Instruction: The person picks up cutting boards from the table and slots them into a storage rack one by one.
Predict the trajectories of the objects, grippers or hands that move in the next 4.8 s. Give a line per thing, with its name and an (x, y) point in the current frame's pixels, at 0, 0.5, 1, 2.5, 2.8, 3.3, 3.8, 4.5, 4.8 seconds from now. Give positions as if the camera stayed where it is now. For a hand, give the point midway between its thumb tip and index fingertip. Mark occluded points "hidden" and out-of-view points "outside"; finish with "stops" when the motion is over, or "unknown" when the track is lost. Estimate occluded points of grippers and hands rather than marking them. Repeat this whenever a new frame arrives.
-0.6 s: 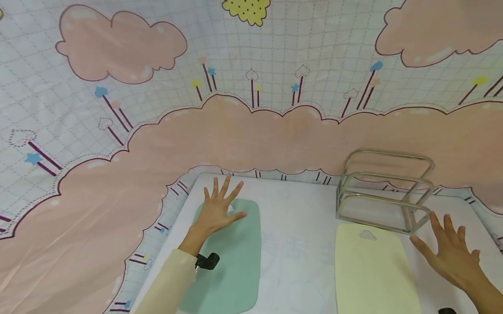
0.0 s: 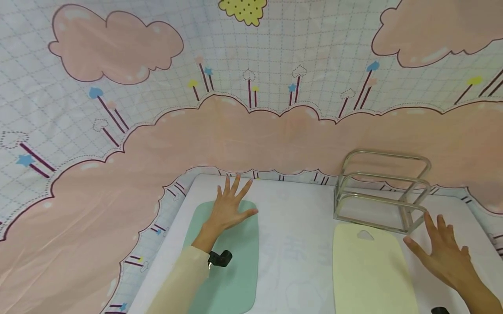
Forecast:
metal wire rack: (382, 192) (382, 192) (382, 192) (381, 194) (381, 193) (376, 190) (360, 188) (346, 186) (341, 187)
left hand: (249, 195) (266, 195) (278, 196) (339, 203) (345, 205) (336, 201) (322, 198) unknown
right hand: (412, 225) (413, 222) (414, 221) (417, 221) (416, 221) (409, 216) (390, 211) (377, 209) (373, 207)

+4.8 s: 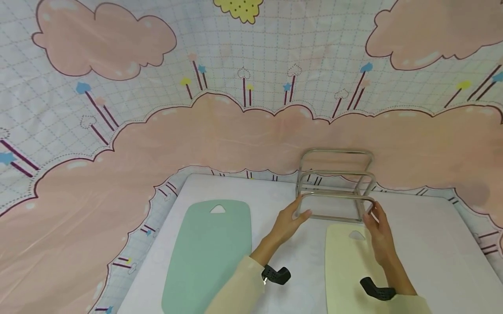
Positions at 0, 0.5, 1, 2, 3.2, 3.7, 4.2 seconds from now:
metal wire rack: (335, 187) (327, 187) (317, 188) (305, 191) (294, 194) (291, 199) (291, 200)
left hand: (300, 201) (294, 206) (285, 210) (272, 216) (259, 220) (253, 221) (252, 221)
right hand: (365, 207) (358, 207) (348, 208) (336, 211) (324, 217) (320, 224) (319, 226)

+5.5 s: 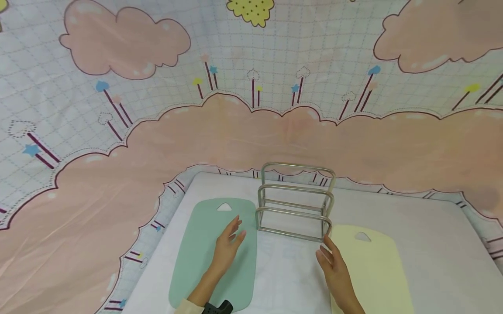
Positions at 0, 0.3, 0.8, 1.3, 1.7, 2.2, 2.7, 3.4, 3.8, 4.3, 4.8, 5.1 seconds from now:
green cutting board: (215, 253) (215, 253) (215, 253) (215, 253) (218, 253) (218, 251) (215, 249) (210, 240) (210, 233) (208, 224) (204, 216) (203, 211)
left hand: (238, 224) (221, 228) (192, 230) (182, 231) (182, 230) (175, 227) (169, 226) (160, 220) (158, 216) (156, 210) (154, 208) (152, 208)
right hand: (314, 242) (287, 249) (256, 257) (250, 256) (251, 251) (255, 246) (253, 242) (251, 232) (248, 226) (248, 222) (245, 216) (245, 215)

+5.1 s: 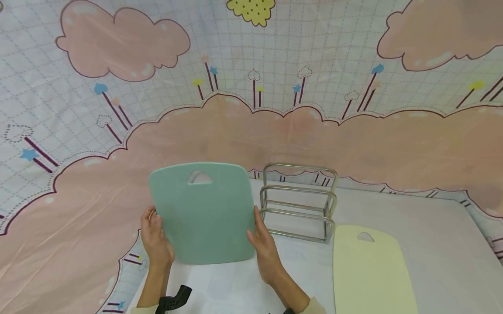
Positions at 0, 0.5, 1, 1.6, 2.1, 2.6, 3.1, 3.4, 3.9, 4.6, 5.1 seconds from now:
green cutting board: (205, 214) (202, 213) (203, 212) (198, 211) (194, 198) (197, 178) (212, 170) (222, 168) (234, 168) (247, 168) (256, 169)
left hand: (153, 210) (149, 213) (153, 212) (144, 216) (144, 208) (148, 186) (165, 174) (176, 169) (189, 167) (203, 167) (210, 167)
right hand: (247, 217) (246, 218) (245, 216) (234, 197) (234, 185) (239, 169) (252, 165) (261, 166) (272, 166) (285, 167) (293, 169)

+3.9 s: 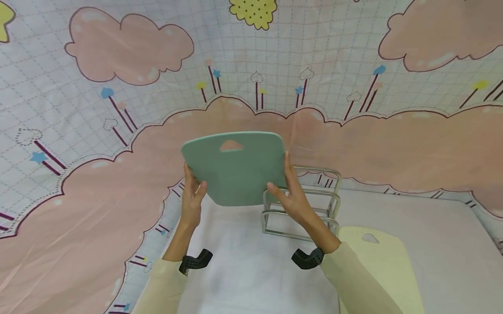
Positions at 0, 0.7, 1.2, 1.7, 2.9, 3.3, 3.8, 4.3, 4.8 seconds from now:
green cutting board: (237, 169) (250, 169) (259, 170) (266, 170) (281, 171) (288, 172) (294, 174) (299, 176) (301, 175)
left hand: (192, 168) (206, 169) (213, 168) (219, 169) (233, 169) (239, 169) (245, 169) (251, 170) (253, 167)
right hand: (274, 167) (287, 168) (296, 170) (303, 171) (319, 172) (325, 173) (331, 174) (337, 176) (338, 176)

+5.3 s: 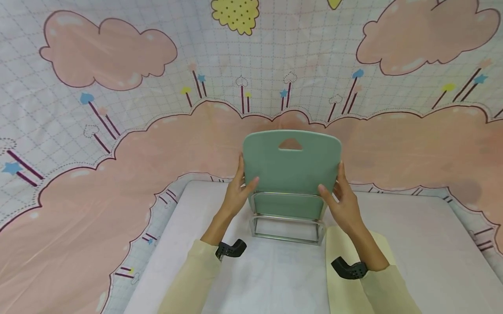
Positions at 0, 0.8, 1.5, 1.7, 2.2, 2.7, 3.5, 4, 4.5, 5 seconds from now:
left hand: (243, 165) (248, 159) (249, 159) (248, 165) (245, 189) (260, 218) (298, 244) (314, 253) (319, 255) (321, 254)
right hand: (326, 175) (326, 170) (326, 169) (328, 172) (335, 197) (356, 222) (384, 259) (382, 263) (378, 262) (371, 263)

